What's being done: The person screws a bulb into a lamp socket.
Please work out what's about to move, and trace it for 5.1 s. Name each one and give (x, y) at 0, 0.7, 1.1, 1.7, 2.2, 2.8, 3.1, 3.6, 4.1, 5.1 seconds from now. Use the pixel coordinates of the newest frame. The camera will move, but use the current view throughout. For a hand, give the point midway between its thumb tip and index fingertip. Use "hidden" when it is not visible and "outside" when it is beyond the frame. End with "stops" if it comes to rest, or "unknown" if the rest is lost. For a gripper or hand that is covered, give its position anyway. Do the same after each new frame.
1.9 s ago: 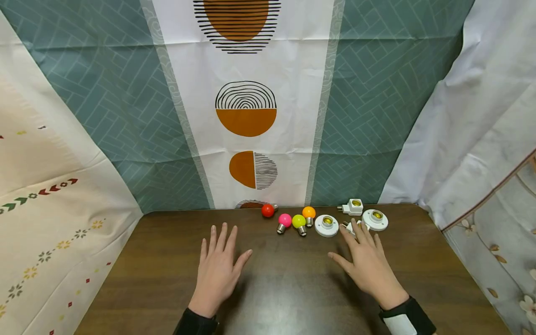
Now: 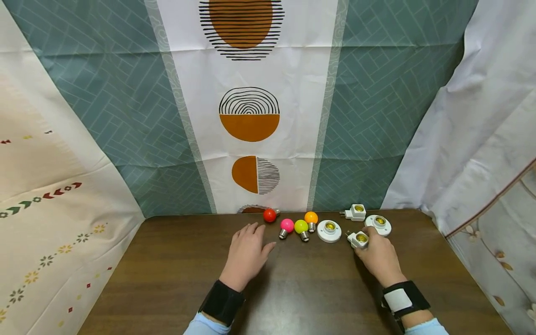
pink light bulb: (286, 226) (286, 226) (287, 224) (284, 235) (275, 241) (267, 232) (275, 232) (291, 241) (299, 247) (302, 253)
white plug-in lamp socket: (359, 239) (331, 257) (324, 260) (318, 259) (317, 258) (312, 255) (309, 256) (307, 258) (309, 259) (308, 263)
left hand: (267, 237) (289, 225) (294, 229) (284, 236) (273, 242) (268, 232) (277, 231) (293, 240) (301, 247) (307, 253)
right hand: (358, 241) (329, 259) (321, 265) (315, 263) (312, 260) (308, 258) (305, 259) (301, 260) stops

